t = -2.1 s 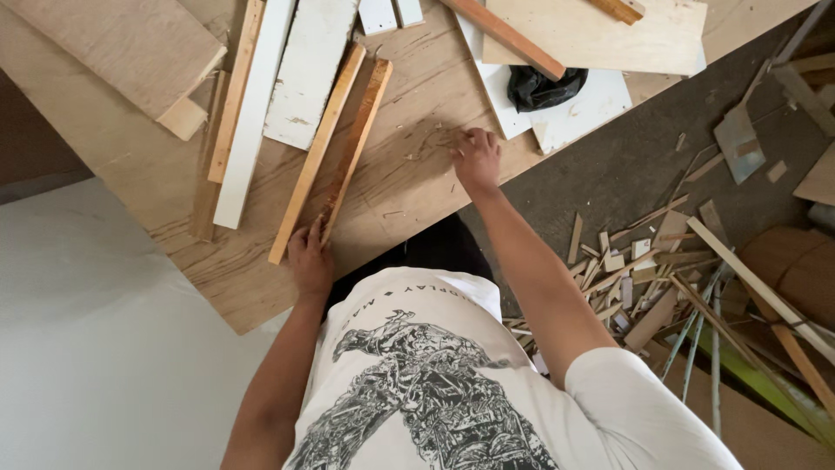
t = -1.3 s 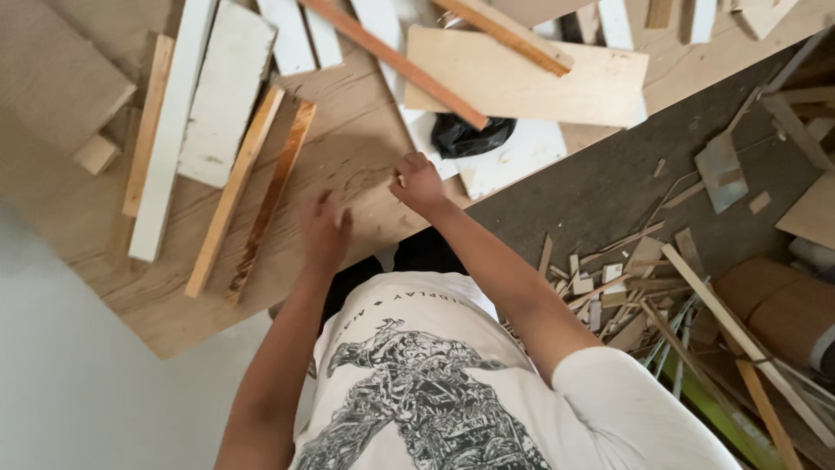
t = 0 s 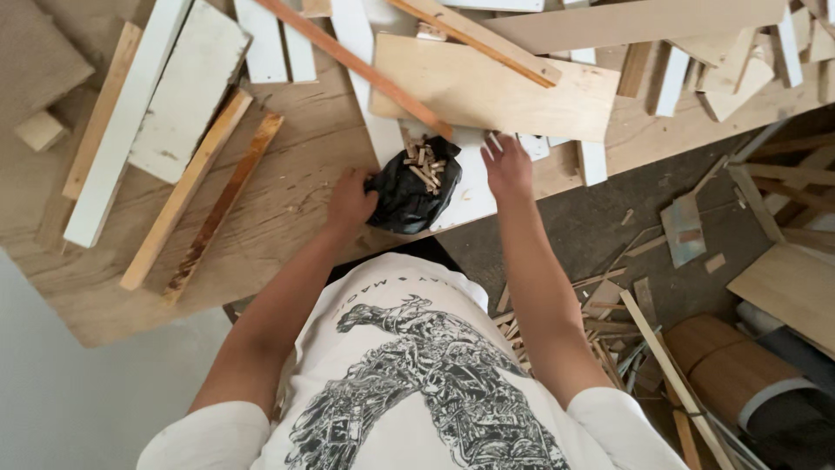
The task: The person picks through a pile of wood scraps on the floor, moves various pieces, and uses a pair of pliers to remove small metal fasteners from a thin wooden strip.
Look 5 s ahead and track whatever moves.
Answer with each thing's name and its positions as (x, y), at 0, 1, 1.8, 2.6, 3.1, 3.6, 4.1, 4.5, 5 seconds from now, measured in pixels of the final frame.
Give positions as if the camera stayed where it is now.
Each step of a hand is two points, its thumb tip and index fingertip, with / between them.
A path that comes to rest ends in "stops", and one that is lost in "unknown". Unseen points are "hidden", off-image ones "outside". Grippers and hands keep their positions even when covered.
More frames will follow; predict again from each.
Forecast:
black plastic bag of wood bits: (414, 185) (376, 202) (383, 203) (382, 199) (369, 206) (304, 237) (293, 240) (282, 238) (267, 240)
left hand: (371, 192)/(371, 172) (342, 187)/(344, 179) (355, 205)/(340, 179) (344, 219)/(341, 201) (337, 228)/(336, 222) (276, 250)/(272, 239) (263, 249)/(259, 244) (252, 246)/(248, 242) (240, 245)/(235, 235)
right hand: (503, 139)/(497, 132) (419, 210)/(421, 204) (416, 209)/(417, 204) (487, 122)/(488, 121) (412, 192)/(410, 181) (421, 144)/(420, 138) (358, 170)/(349, 152) (371, 162)/(366, 153) (371, 187)/(371, 175)

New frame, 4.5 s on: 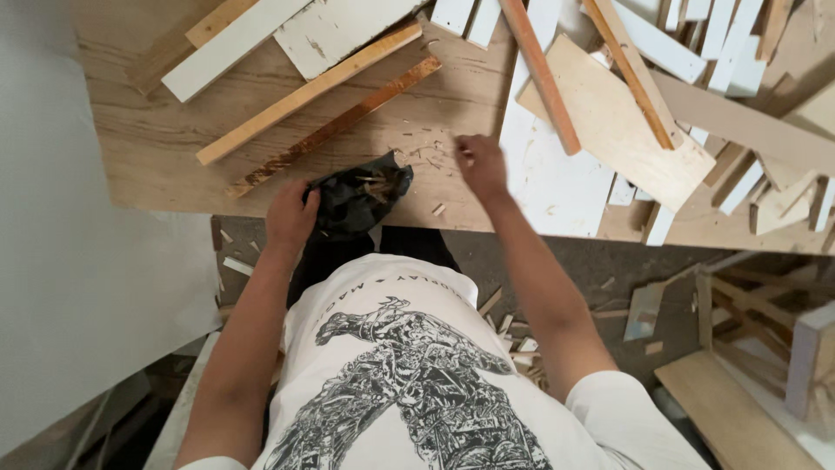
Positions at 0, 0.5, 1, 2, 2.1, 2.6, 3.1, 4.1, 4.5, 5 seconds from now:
black plastic bag of wood bits: (359, 196) (347, 193) (342, 194) (337, 190) (337, 190) (345, 192) (348, 194) (337, 198) (339, 183) (329, 177)
left hand: (315, 190)/(310, 184) (303, 184)/(299, 173) (301, 189)/(299, 174) (298, 188)/(295, 172) (299, 187)/(295, 171) (314, 189)/(310, 172) (311, 189)/(307, 178) (305, 187)/(301, 174) (303, 182)/(299, 172) (298, 186)/(296, 186)
right hand: (453, 153)/(452, 143) (438, 176)/(443, 165) (433, 168)/(437, 167) (430, 169)/(438, 166) (428, 170)/(435, 168) (378, 192)/(382, 189) (439, 208)/(444, 209) (373, 196)/(378, 185) (429, 148)/(433, 137) (430, 137)/(429, 131)

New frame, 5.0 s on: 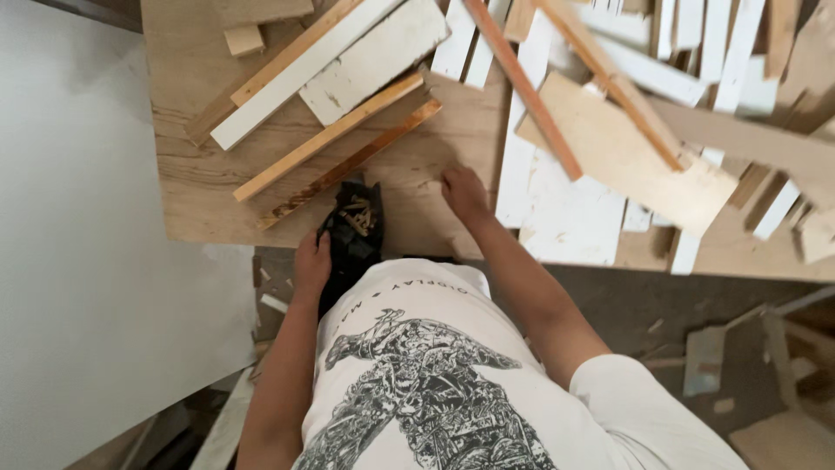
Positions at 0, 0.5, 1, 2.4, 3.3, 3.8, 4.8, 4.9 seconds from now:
black plastic bag of wood bits: (354, 225) (353, 225) (357, 221) (362, 213) (364, 207) (368, 212) (356, 233) (357, 232)
left hand: (325, 234)/(325, 233) (327, 235)/(323, 231) (325, 230)/(322, 223) (335, 229)/(331, 229) (338, 224)/(336, 219) (335, 221)/(332, 223) (327, 223)/(330, 213) (323, 220)/(326, 211)
right hand: (446, 184)/(445, 179) (395, 206)/(387, 191) (423, 190)/(424, 182) (433, 177)/(433, 173) (437, 173)/(440, 170) (446, 183)/(449, 180) (382, 232)/(387, 229) (408, 215)/(412, 210)

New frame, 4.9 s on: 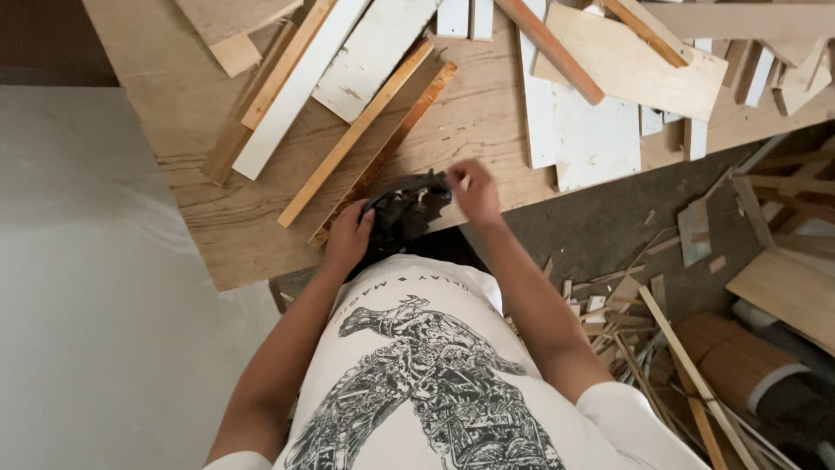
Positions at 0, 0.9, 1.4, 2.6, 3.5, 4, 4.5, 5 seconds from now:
black plastic bag of wood bits: (406, 211) (380, 209) (386, 209) (344, 250) (352, 236) (393, 189) (445, 152) (466, 81)
pale plywood panel: (629, 61) (629, 61) (629, 61) (629, 61) (629, 61) (629, 61) (629, 61) outside
left hand: (371, 211)/(368, 202) (344, 219)/(342, 214) (348, 221)/(345, 215) (328, 256)/(326, 249) (342, 239)/(339, 233) (402, 186)/(394, 183) (476, 136)/(465, 130) (503, 56)/(494, 51)
right hand: (451, 178)/(453, 172) (456, 145)/(459, 144) (462, 144)/(461, 139) (390, 233)/(386, 229) (436, 169)/(428, 147) (490, 147)/(476, 137) (628, 93)/(628, 87) (750, 6)/(745, 13)

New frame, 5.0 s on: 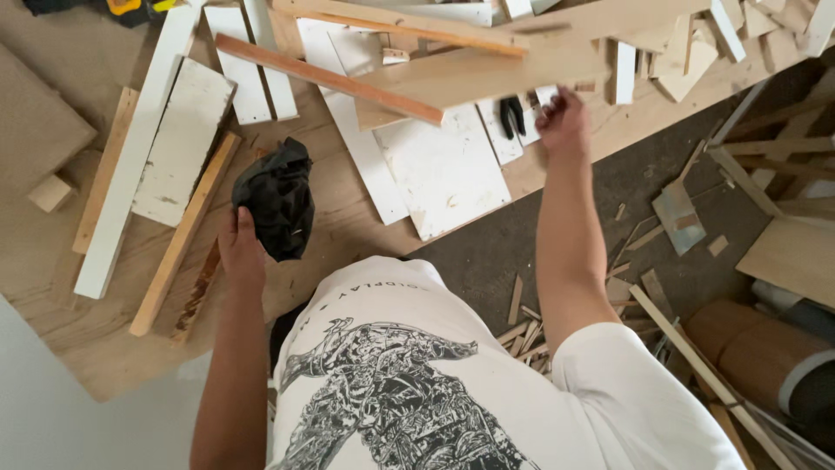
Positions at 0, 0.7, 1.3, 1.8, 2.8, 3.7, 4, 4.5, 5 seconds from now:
orange-stained wooden strip: (217, 251) (217, 251) (211, 222) (217, 241) (164, 322) (113, 307) (107, 301) (52, 278) (91, 227)
black plastic bag of wood bits: (275, 198) (331, 181) (396, 120) stops
pale plywood panel: (480, 76) (495, 27) stops
black-handled pliers: (511, 115) (496, 136) (453, 240) (386, 244) (164, 314) (105, 291) (98, 296) (133, 285) (65, 271)
left hand: (242, 209)/(248, 196) (276, 180)/(289, 170) (220, 197)/(207, 183) (220, 229)/(205, 206) (148, 327)/(118, 307) (106, 288)/(96, 286) (92, 282)/(86, 281) (20, 306)/(17, 294) (52, 253)/(40, 238)
right hand: (563, 88)/(560, 95) (489, 150)/(498, 144) (471, 266)/(466, 265) (398, 277)/(405, 269) (197, 339)/(203, 323) (122, 299)/(130, 277) (121, 308)/(123, 293) (165, 291)/(149, 267) (99, 284)/(88, 243)

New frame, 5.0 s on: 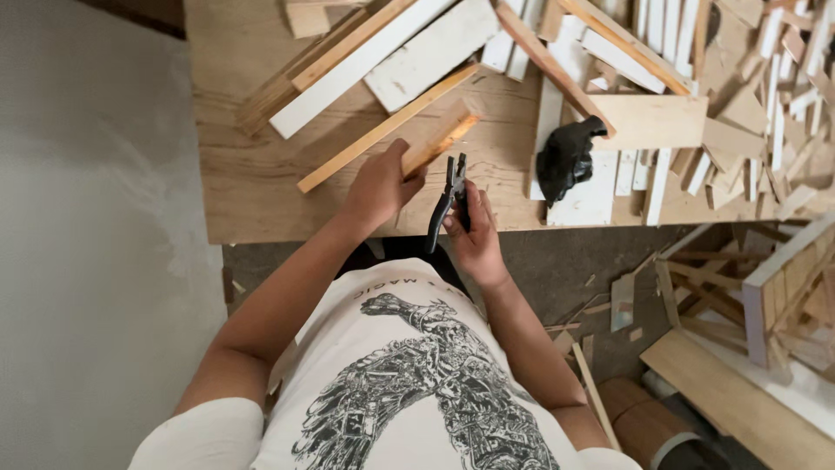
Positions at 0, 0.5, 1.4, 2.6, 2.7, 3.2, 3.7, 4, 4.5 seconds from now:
orange-stained wooden strip: (417, 157) (475, 142) (447, 174) (454, 149) (455, 149) (457, 152) (461, 148) (456, 149) (398, 172)
black-handled pliers: (451, 198) (487, 171) (479, 129) (483, 105) (485, 103) (481, 128) (445, 185) (494, 180) (515, 191)
left hand: (425, 174)/(409, 153) (479, 167)/(468, 144) (463, 155)/(459, 123) (454, 167)/(461, 135) (455, 167)/(462, 134) (458, 167)/(467, 136) (471, 165)/(473, 130) (463, 161)/(462, 131) (434, 169)/(448, 149)
right hand: (447, 217)/(463, 181) (446, 202)/(504, 157) (463, 149)/(490, 126) (497, 119)/(501, 118) (500, 114)/(505, 115) (477, 143)/(492, 125) (448, 202)/(447, 179) (499, 193)/(490, 171) (515, 203)/(516, 201)

